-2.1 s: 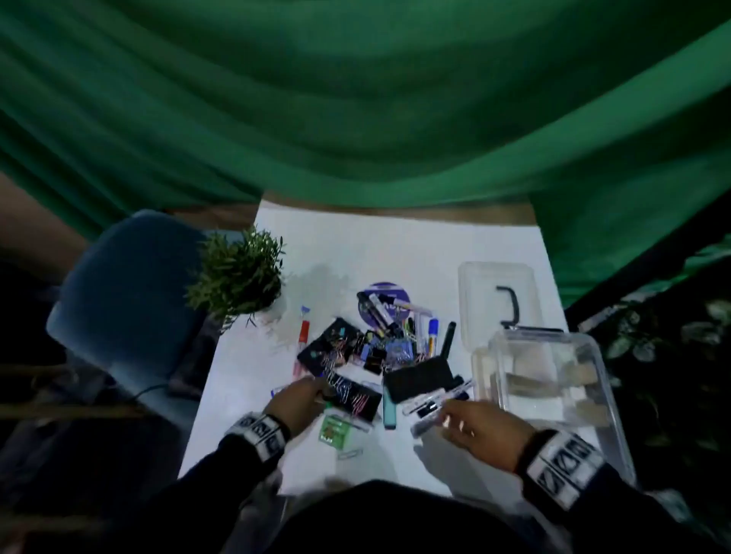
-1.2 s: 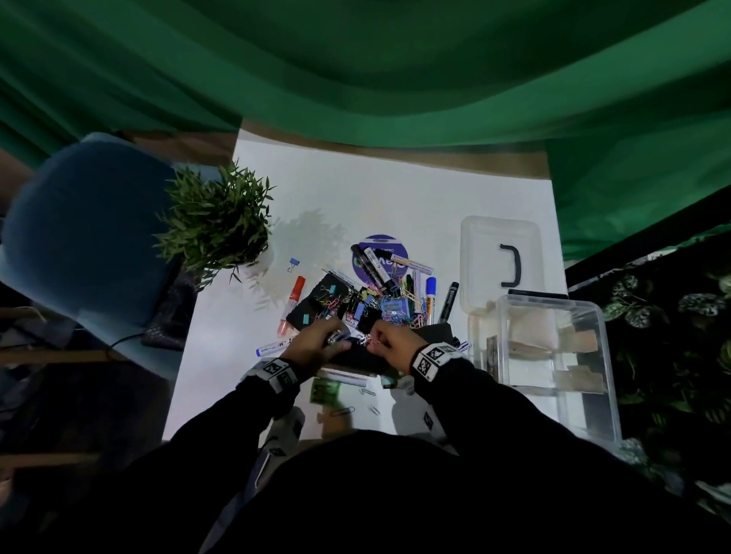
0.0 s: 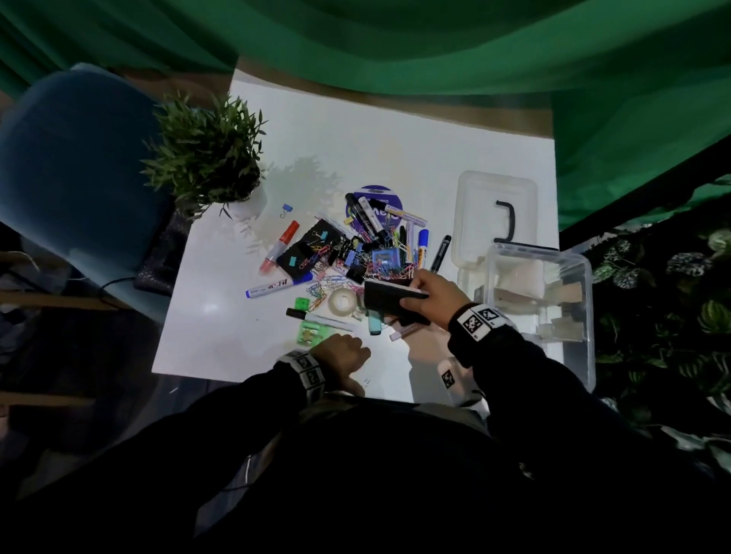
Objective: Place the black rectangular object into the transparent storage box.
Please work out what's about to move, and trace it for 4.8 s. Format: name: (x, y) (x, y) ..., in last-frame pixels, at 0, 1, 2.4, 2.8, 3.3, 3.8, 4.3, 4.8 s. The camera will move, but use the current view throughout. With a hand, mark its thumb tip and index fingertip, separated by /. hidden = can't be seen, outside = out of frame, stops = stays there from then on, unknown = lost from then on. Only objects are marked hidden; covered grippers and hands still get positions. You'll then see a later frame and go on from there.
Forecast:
black and yellow whiteboard eraser: (395, 300) (498, 372) (569, 339) (574, 342) (526, 360) (492, 359) hidden hidden
black rectangular whiteboard eraser: (425, 282) (439, 301) (530, 373) (584, 400) (559, 404) hidden hidden hidden
transparent storage box: (535, 314) (535, 314) (535, 314) (529, 341) (519, 334) (517, 333) (515, 333) (521, 329)
left hand: (364, 392)/(354, 362) (394, 313)/(396, 278) (490, 363)/(487, 358) (566, 410)/(540, 380) (517, 404)/(510, 387) (515, 405)/(523, 387) (516, 413)/(499, 384) (370, 257)/(370, 247)
right hand: (403, 300)/(417, 293) (513, 367)/(503, 363) (592, 358)/(601, 350) (597, 363)/(605, 354) (582, 399)/(570, 381) (520, 378)/(511, 371) (518, 376)/(511, 374) (456, 310)/(450, 308)

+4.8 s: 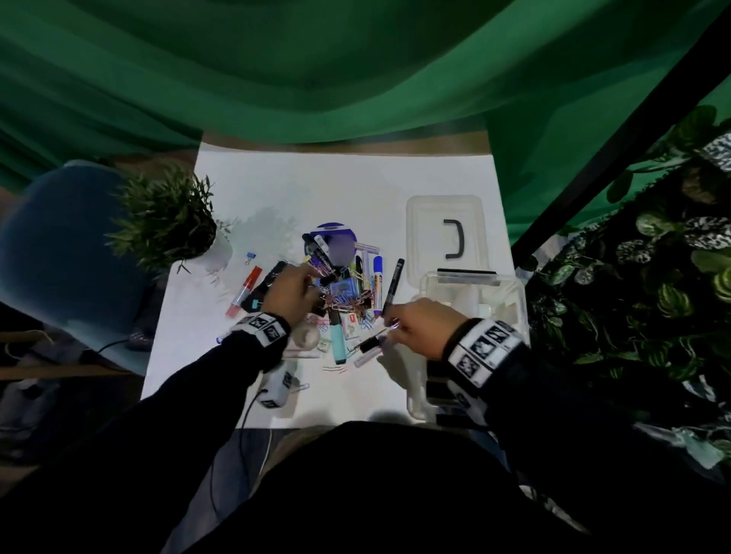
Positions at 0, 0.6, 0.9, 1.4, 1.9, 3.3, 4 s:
black rectangular whiteboard eraser: (266, 288) (267, 289) (267, 293) (262, 291) (262, 292) (453, 382) (449, 385)
left hand: (316, 290)/(316, 281) (256, 309)/(245, 272) (250, 308)/(246, 274) (247, 305)/(246, 274) (251, 304)/(248, 275) (430, 338)/(437, 312) (432, 338)/(438, 313)
right hand: (389, 329)/(388, 328) (278, 303)/(272, 273) (291, 297)/(291, 290) (278, 302)/(278, 291) (272, 298)/(269, 288) (481, 395)/(468, 385) (465, 395)/(464, 385)

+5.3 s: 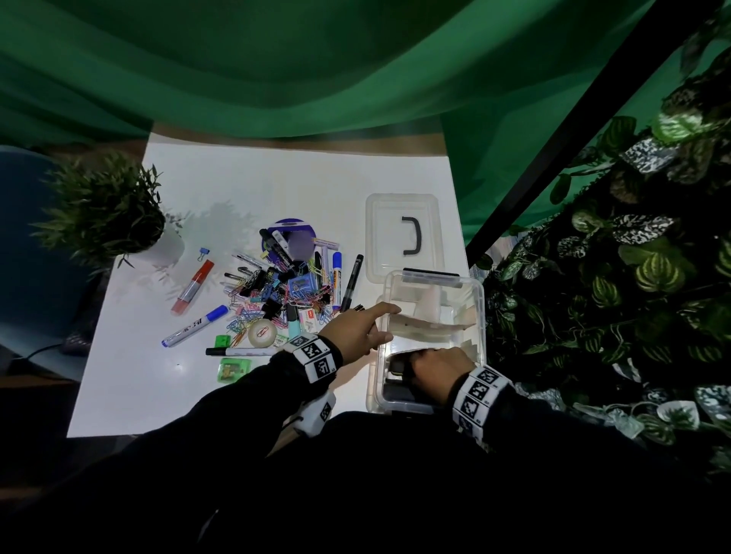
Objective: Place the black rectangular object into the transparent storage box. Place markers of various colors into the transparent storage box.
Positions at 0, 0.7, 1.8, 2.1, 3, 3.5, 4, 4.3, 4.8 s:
black rectangular whiteboard eraser: (401, 382) hidden hidden hidden hidden hidden hidden hidden (421, 383)
red marker bunched with a black-capped marker: (192, 287) (192, 287) (192, 287) (192, 287) (252, 252) (249, 256) (262, 280) (269, 286) (360, 296)
blue-capped marker bunched with a black marker: (337, 279) (337, 279) (337, 279) (337, 279) (344, 272) (350, 272) (347, 279) (335, 269) (421, 333)
left hand: (391, 334)/(399, 310) (328, 301)/(336, 287) (242, 299)/(253, 284) (233, 292)/(240, 283) (246, 259)/(252, 248) (251, 261)/(244, 253) (265, 293)/(261, 277) (278, 294)/(269, 279) (365, 308)/(367, 296)
right hand: (411, 375)/(414, 363) (346, 329)/(349, 330) (302, 299)/(305, 281) (302, 291)/(306, 283) (337, 282)/(350, 286) (338, 286)/(368, 262) (334, 295)/(344, 287) (317, 283)/(319, 276) (432, 338)/(414, 331)

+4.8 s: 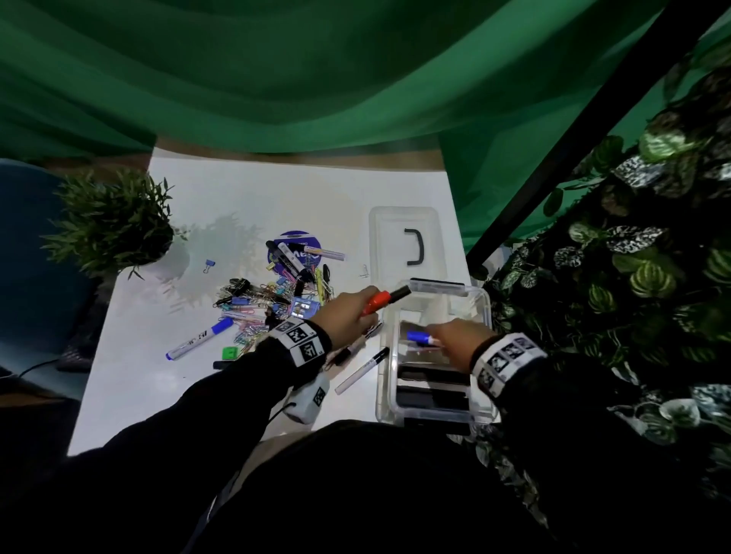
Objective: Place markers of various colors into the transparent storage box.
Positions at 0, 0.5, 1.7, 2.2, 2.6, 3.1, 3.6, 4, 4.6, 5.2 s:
red marker bunched with a black-capped marker: (370, 305) (429, 339) (432, 339) (432, 339) (432, 339) hidden hidden hidden hidden hidden
bunch of slim black and white markers: (351, 348) hidden hidden (321, 313) (312, 289) (372, 288) (411, 310) (453, 346) hidden hidden
slim white marker with black cap: (362, 370) hidden hidden hidden hidden (417, 320) hidden hidden hidden hidden
transparent storage box: (437, 354) (443, 353) (434, 341) (434, 341) (434, 341) (434, 341) (438, 347) (436, 349) (434, 324) (434, 324)
left hand: (377, 316)/(379, 305) (431, 347)/(432, 337) (350, 346)/(347, 339) (309, 331)/(307, 318) (305, 305)/(300, 290) (366, 309)/(362, 298) (402, 321)/(393, 315) (424, 348)/(475, 328) (386, 279)/(388, 281) (234, 341)/(242, 327)
right hand: (442, 345)/(424, 339) (487, 332)/(494, 314) (351, 318)/(348, 312) unknown

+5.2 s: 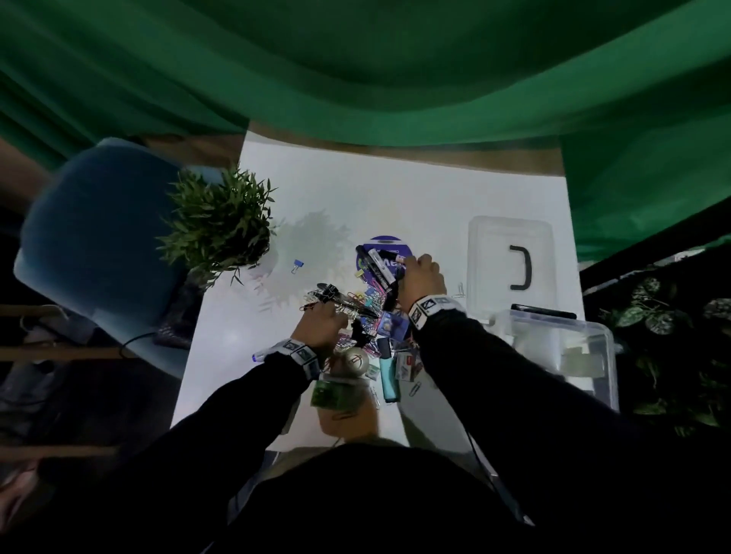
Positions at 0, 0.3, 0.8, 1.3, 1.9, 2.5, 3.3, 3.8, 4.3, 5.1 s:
white marker with blue cap: (272, 352) (280, 348) (293, 342) (332, 323) (499, 342) (565, 391) (557, 400) (552, 405) stops
bunch of thick black markers: (378, 268) (371, 260) (368, 265) (393, 255) (532, 394) hidden hidden (539, 392) (539, 392) hidden
teal highlighter bunched with pens: (388, 371) (388, 371) (388, 371) (388, 371) (388, 371) (388, 371) (388, 371) (385, 360) (382, 349) (423, 302)
transparent storage box: (557, 366) (557, 366) (557, 366) (557, 366) (557, 366) (542, 399) (546, 384) stops
left hand: (321, 352)/(329, 338) (334, 323)/(331, 322) (298, 346)/(291, 333) (339, 330)/(329, 302) (501, 358)/(499, 342) (562, 401)/(555, 387) (430, 333)/(431, 335) (318, 384)/(308, 364) (307, 371)/(310, 363) (336, 303)/(341, 307)
right hand: (403, 284)/(409, 263) (373, 277)/(392, 245) (373, 280)/(380, 271) (398, 269)/(393, 265) (564, 404)/(542, 385) (606, 402)/(604, 356) (481, 337)/(471, 318) (375, 360)/(377, 338) (380, 362)/(386, 321) (407, 312)/(431, 305)

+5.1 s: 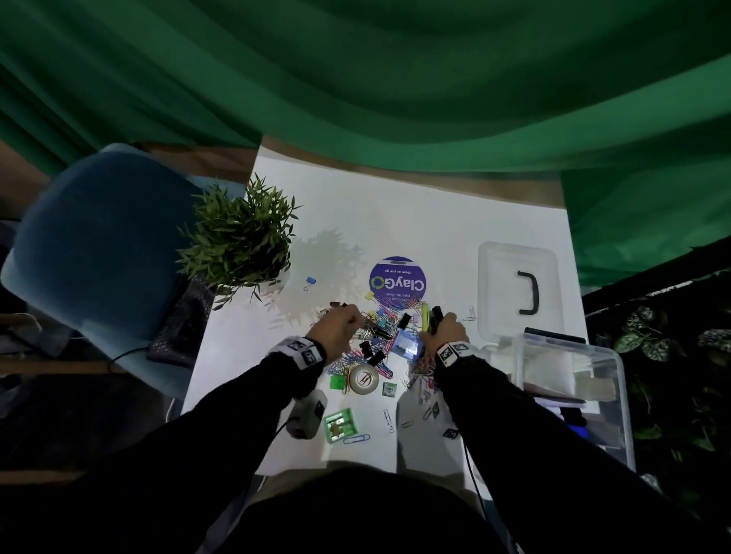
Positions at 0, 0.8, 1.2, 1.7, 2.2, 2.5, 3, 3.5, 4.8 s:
teal highlighter bunched with pens: (435, 323) (440, 327) (452, 329) (466, 341) (512, 331) (510, 344) (575, 409) (568, 431) hidden
white marker with black cap: hidden (368, 338) (403, 346) (426, 357) (449, 357) (462, 349) (547, 377) (602, 411) hidden
left hand: (355, 323)/(359, 327) (357, 339)/(356, 329) (395, 348)/(387, 344) (413, 353)/(403, 351) (429, 351)/(423, 350) (440, 342)/(433, 343) (507, 353)/(511, 347) (553, 385)/(556, 381) (462, 351)/(471, 346)
right hand: (422, 333)/(444, 327) (433, 334)/(449, 329) (439, 326)/(438, 335) (458, 348)/(456, 338) (483, 327)/(494, 320) (480, 352)/(486, 333) (557, 422)/(550, 408) (577, 416)/(569, 400) (536, 392)/(526, 382)

